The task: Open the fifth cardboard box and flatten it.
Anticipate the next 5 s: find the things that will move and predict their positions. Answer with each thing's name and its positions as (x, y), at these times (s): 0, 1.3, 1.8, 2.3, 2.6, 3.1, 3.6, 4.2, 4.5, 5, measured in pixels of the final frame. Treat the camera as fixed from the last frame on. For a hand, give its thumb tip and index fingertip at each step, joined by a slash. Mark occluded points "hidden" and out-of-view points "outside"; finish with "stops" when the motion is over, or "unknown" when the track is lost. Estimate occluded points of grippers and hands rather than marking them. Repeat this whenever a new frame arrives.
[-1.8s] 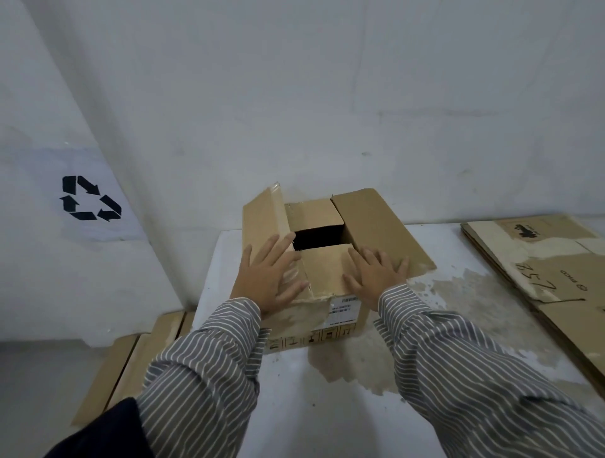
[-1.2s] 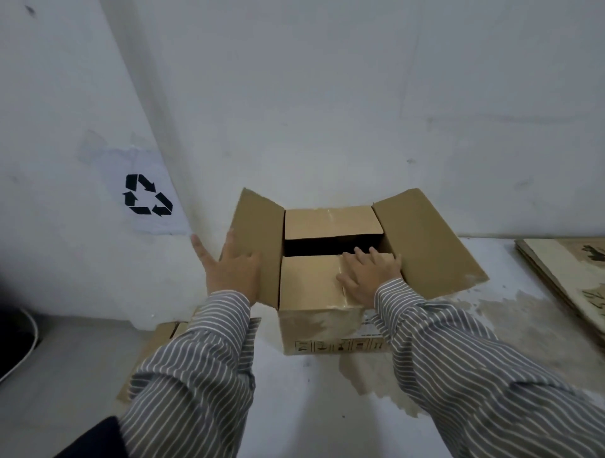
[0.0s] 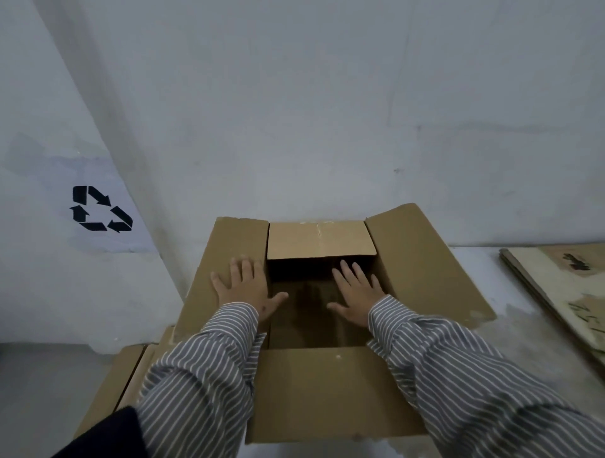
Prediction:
brown cardboard box with open flaps: (320, 312) (319, 306) (318, 313) (327, 292) (363, 277) (426, 294) (424, 297) (351, 298) (328, 304) (321, 294)
left hand: (284, 290)/(254, 254) (282, 301)/(251, 259) (232, 297)/(203, 292) (223, 246)/(229, 261) (285, 199)/(296, 223) (310, 247)/(317, 267) (325, 315)/(326, 327) (282, 254)/(279, 240) (313, 288)/(302, 254) (304, 297)/(286, 256)
right hand: (329, 302)/(334, 265) (322, 251)/(327, 221) (247, 310)/(255, 274) (249, 283)/(266, 246) (303, 277)/(314, 234) (367, 283)/(369, 235) (385, 274)/(385, 227) (354, 246)/(355, 203) (347, 262)/(350, 220) (335, 245)/(353, 207)

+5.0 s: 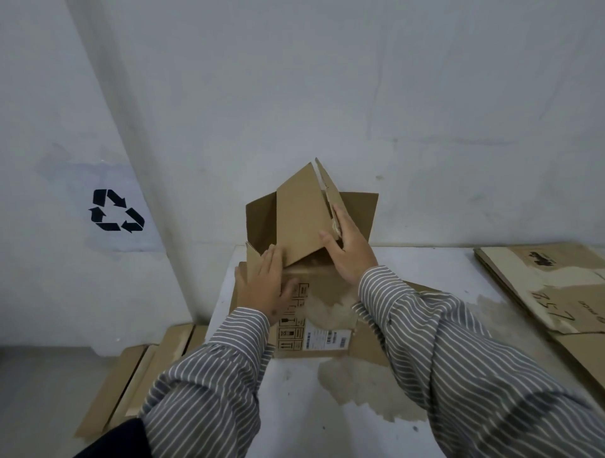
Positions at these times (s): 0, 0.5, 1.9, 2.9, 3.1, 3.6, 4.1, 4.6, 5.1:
brown cardboard box with open flaps: (310, 269) (307, 268) (302, 269) (300, 304) (298, 313) (302, 323) (302, 324) (303, 321) (314, 313)
left hand: (296, 272)/(281, 240) (270, 270)/(260, 241) (300, 286)/(301, 268) (299, 280)/(289, 263) (295, 298)/(284, 280) (293, 376)/(282, 361) (278, 337)/(263, 315) (252, 316)/(225, 298) (253, 303)/(243, 278)
right hand: (320, 228)/(335, 200) (316, 225)/(334, 196) (310, 265)/(315, 262) (310, 272)/(313, 259) (309, 288)/(314, 273) (310, 355)/(316, 333) (340, 330)/(349, 315) (362, 317)/(387, 305) (392, 300)/(395, 280)

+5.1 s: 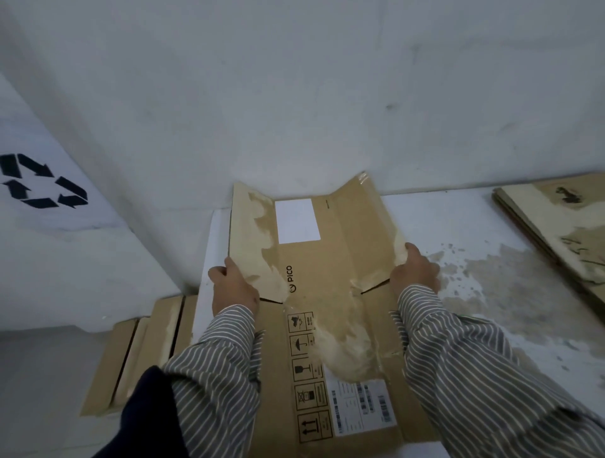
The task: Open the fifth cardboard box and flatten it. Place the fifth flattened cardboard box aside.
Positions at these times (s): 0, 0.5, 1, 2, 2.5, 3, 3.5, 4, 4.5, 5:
brown cardboard box with open flaps: (321, 302) (513, 301) outside outside outside outside outside stops
left hand: (242, 290)/(225, 259) (390, 269)/(367, 234) outside/(586, 230) (600, 277)/(566, 262) (584, 278)/(553, 259) outside/(581, 244) (571, 297)/(537, 269) outside outside (13, 396)/(1, 373)
right hand: (410, 268)/(411, 242) outside/(604, 214) outside outside outside outside outside/(585, 247) (356, 435)/(324, 388) (71, 413)/(73, 379) (101, 360)/(123, 340)

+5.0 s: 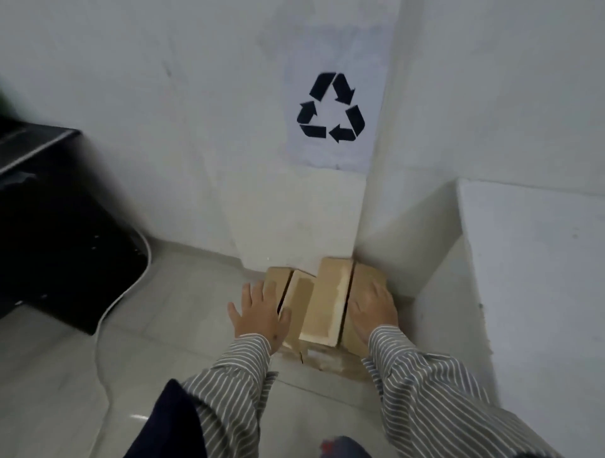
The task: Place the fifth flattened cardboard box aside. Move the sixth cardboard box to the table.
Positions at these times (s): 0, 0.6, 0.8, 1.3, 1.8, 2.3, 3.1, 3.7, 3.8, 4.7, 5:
taped brown cardboard box: (342, 310) (344, 314) (341, 311) (336, 262) (436, 178) outside outside outside outside outside outside
left hand: (287, 303)/(272, 277) (321, 321)/(305, 312) (318, 317)/(307, 312) (296, 271)/(285, 263) (354, 194)/(330, 184) outside outside outside outside outside outside
right hand: (352, 297)/(362, 285) (365, 327)/(385, 322) (363, 323)/(377, 319) (369, 282)/(403, 276) (519, 219)/(596, 208) outside outside outside outside outside outside

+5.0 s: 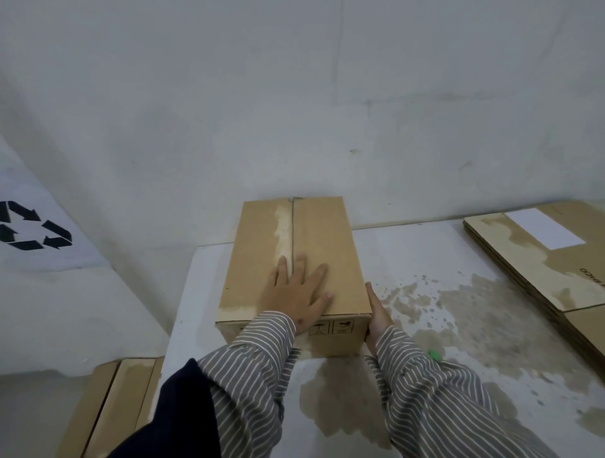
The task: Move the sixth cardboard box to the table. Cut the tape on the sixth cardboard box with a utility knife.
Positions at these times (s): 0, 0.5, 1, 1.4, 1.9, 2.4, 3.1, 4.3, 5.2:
taped brown cardboard box: (295, 269) (295, 255) (287, 254) (323, 260) (302, 273) (302, 263) (304, 263) (317, 279) (314, 284)
green utility knife: (435, 356) hidden hidden hidden hidden (414, 365) (386, 234) (307, 214) (304, 215)
left hand: (330, 291)/(323, 257) (310, 254)/(301, 221) (269, 239)/(255, 229) (278, 264)/(287, 268) (287, 273)/(278, 247) (322, 268)/(305, 243) (292, 241)/(287, 225) (304, 229)/(289, 210) (302, 229)/(289, 212)
right hand: (362, 281)/(338, 296) (329, 230)/(324, 210) (333, 246)/(344, 250) (313, 234)/(331, 198) (341, 275)/(340, 259) (421, 364)/(405, 349) (388, 237)/(389, 235) (309, 209)/(310, 213) (306, 212)/(310, 214)

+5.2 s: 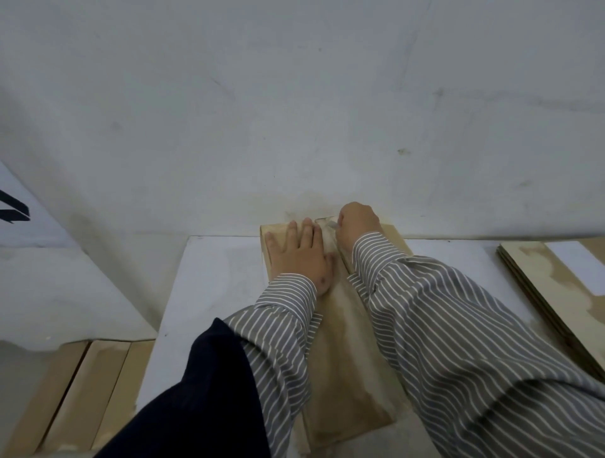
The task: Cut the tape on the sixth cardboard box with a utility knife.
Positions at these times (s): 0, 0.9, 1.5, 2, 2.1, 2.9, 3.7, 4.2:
taped brown cardboard box: (338, 316) (346, 319) (350, 327) (360, 330) (359, 332) (372, 345) (390, 360) (389, 359)
green utility knife: (332, 224) hidden hidden hidden hidden (410, 399) outside (428, 441)
left hand: (332, 246)/(316, 219) (331, 248)/(316, 219) (346, 287)/(327, 252) (343, 288)/(326, 254) (344, 289)/(326, 255) (366, 357)/(345, 310) (374, 363)/(358, 316) (372, 368)/(359, 319)
right hand: (337, 223)/(340, 225) (340, 239)/(339, 239) (350, 247)/(346, 250) (374, 298)/(369, 302) (382, 319)/(377, 322) (418, 381)/(409, 387) (467, 457)/(455, 444) (442, 452)/(440, 455)

